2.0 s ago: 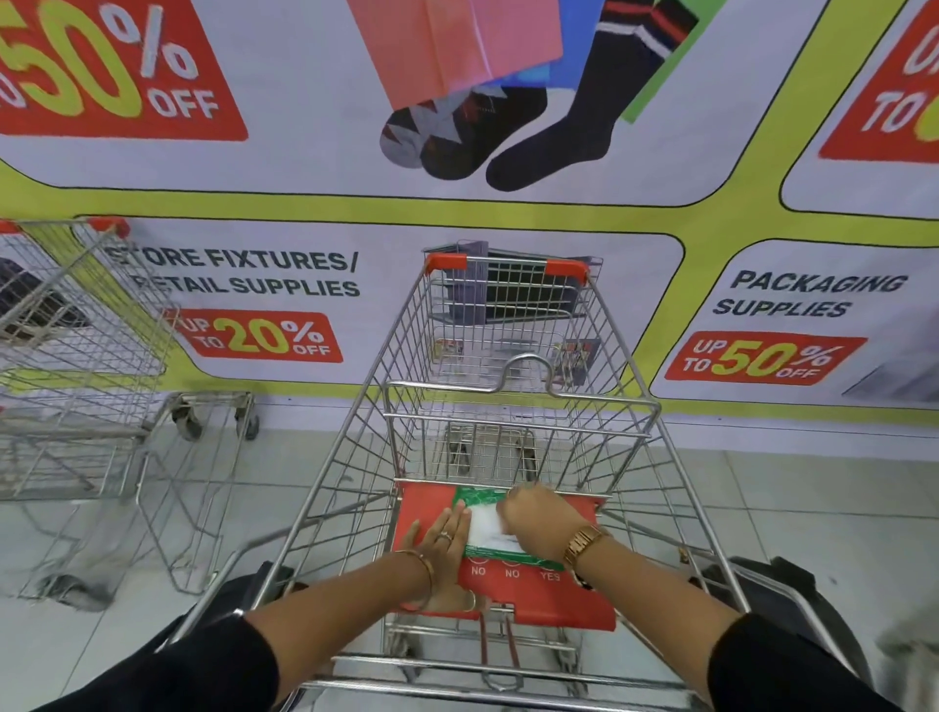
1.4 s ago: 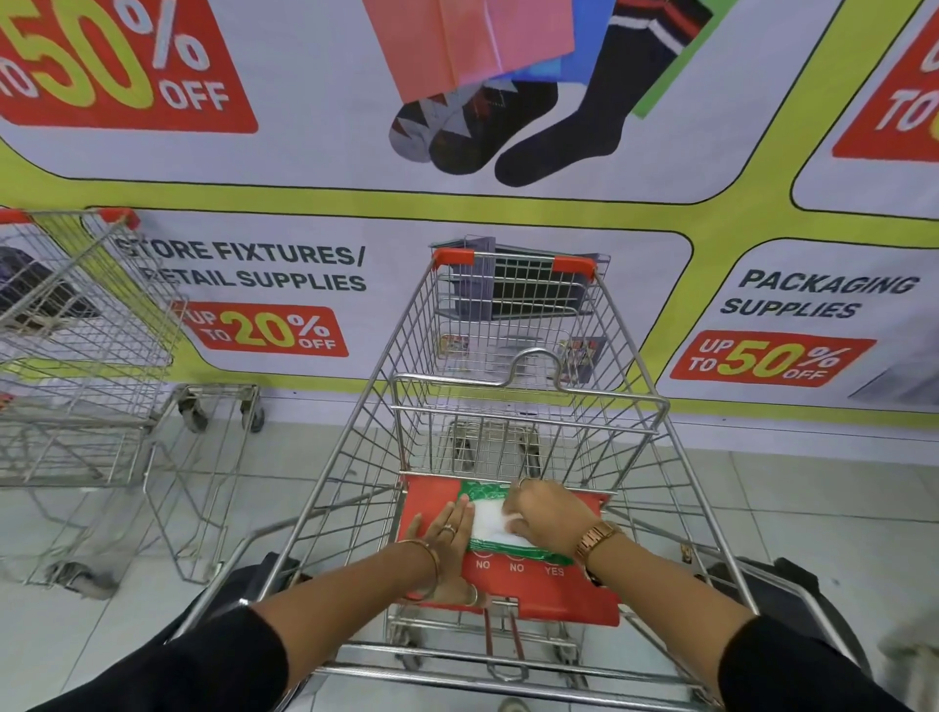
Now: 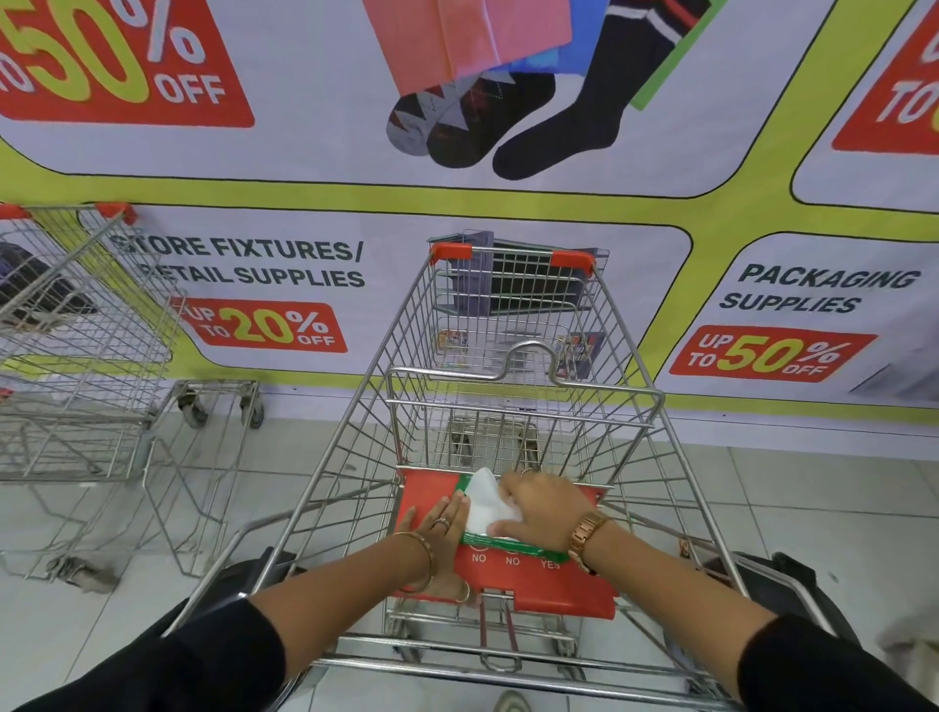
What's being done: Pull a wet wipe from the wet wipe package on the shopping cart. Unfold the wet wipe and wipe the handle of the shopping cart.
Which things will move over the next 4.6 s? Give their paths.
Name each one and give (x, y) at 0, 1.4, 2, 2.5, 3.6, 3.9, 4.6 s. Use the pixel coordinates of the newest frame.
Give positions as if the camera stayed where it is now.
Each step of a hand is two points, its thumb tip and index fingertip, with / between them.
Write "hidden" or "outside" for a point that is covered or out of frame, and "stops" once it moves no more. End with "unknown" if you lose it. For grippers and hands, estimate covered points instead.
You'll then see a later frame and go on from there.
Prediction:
white wet wipe: (487, 502) (480, 438) (497, 491) (588, 530) (566, 522) (554, 495) (565, 505)
left hand: (472, 586)/(468, 500) (416, 416)/(426, 421) (429, 428)/(422, 435) (530, 461)/(521, 464) (545, 478)/(551, 492) (534, 467)/(538, 477) (382, 465)/(425, 490)
right hand: (488, 515)/(504, 485) (481, 475)/(501, 454) (528, 490)/(542, 497) (603, 479)/(588, 486) (589, 493)/(567, 511) (583, 488)/(560, 499) (770, 470)/(767, 496)

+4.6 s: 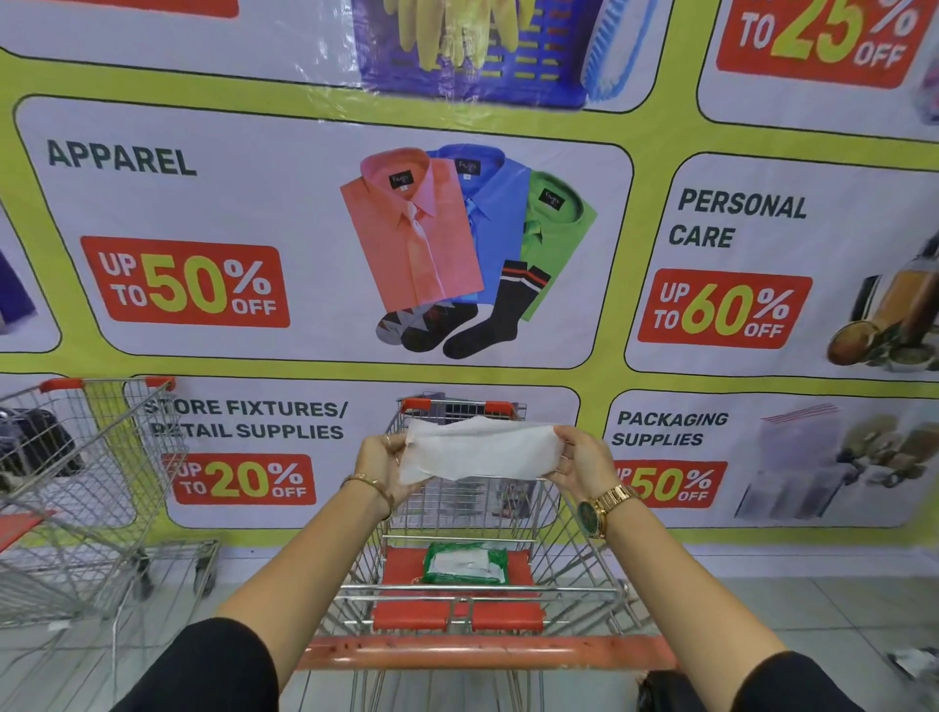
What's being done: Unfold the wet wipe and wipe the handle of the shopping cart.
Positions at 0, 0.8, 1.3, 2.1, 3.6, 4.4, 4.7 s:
white wet wipe: (481, 449) (476, 600) (482, 645) (475, 655) (443, 643) (526, 663) (446, 650)
left hand: (407, 445)/(428, 440) (369, 582)/(383, 585) (384, 600)/(387, 598) (294, 576)/(277, 535) (282, 571)/(262, 526) (289, 578)/(267, 534) (282, 581)/(263, 535)
right hand: (552, 430)/(547, 434) (572, 578)/(573, 579) (598, 612)/(588, 627) (440, 623)/(452, 626) (397, 632)/(409, 634) (457, 620)/(467, 629) (404, 642)/(410, 661)

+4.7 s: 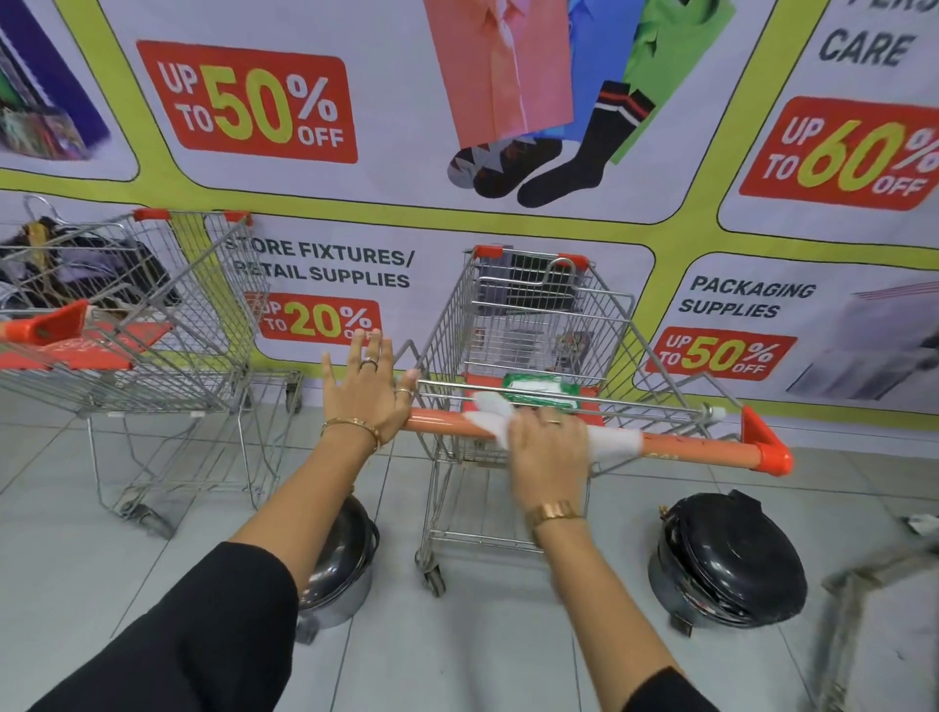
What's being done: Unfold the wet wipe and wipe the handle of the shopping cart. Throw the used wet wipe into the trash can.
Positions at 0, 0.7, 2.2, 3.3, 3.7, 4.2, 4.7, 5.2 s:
white wet wipe: (555, 432) (690, 435) (631, 445) (689, 438) (572, 437) (568, 430) (589, 346) (782, 376)
left hand: (408, 369)/(384, 333) (464, 363)/(437, 326) (475, 376)/(452, 340) (477, 375)/(450, 338) (471, 375)/(443, 336) (472, 375)/(447, 341) (529, 340)/(540, 367) (684, 349)/(695, 355)
right hand: (520, 421)/(519, 439) (666, 423)/(652, 445) (574, 411)/(563, 427) (650, 423)/(643, 436) (538, 429)/(533, 424) (534, 408)/(520, 426) (653, 307)/(611, 288) (924, 373)/(877, 332)

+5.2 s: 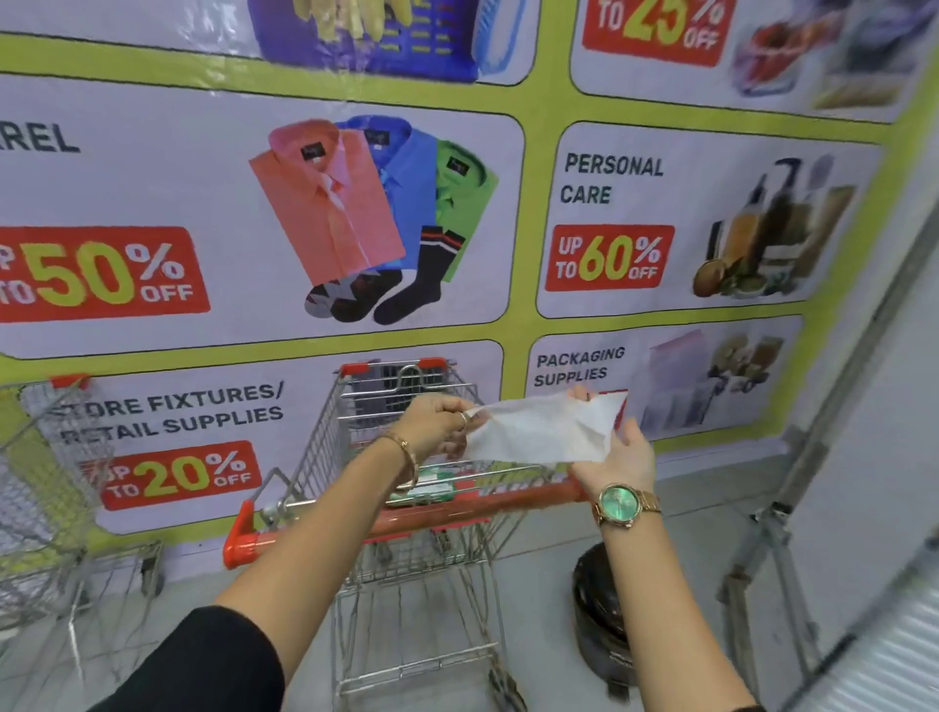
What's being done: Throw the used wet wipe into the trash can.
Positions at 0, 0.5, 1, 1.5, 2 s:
white wet wipe: (543, 427) (680, 416) (725, 450) (706, 464) (676, 520)
left hand: (479, 423)/(484, 426) (615, 380)/(636, 385) (671, 424)/(677, 426) (655, 448)/(658, 452) (633, 506)/(634, 511)
right hand: (620, 405)/(580, 385) (715, 437)/(707, 427) (793, 468)/(784, 469) (771, 470)/(765, 472) (728, 539)/(733, 526)

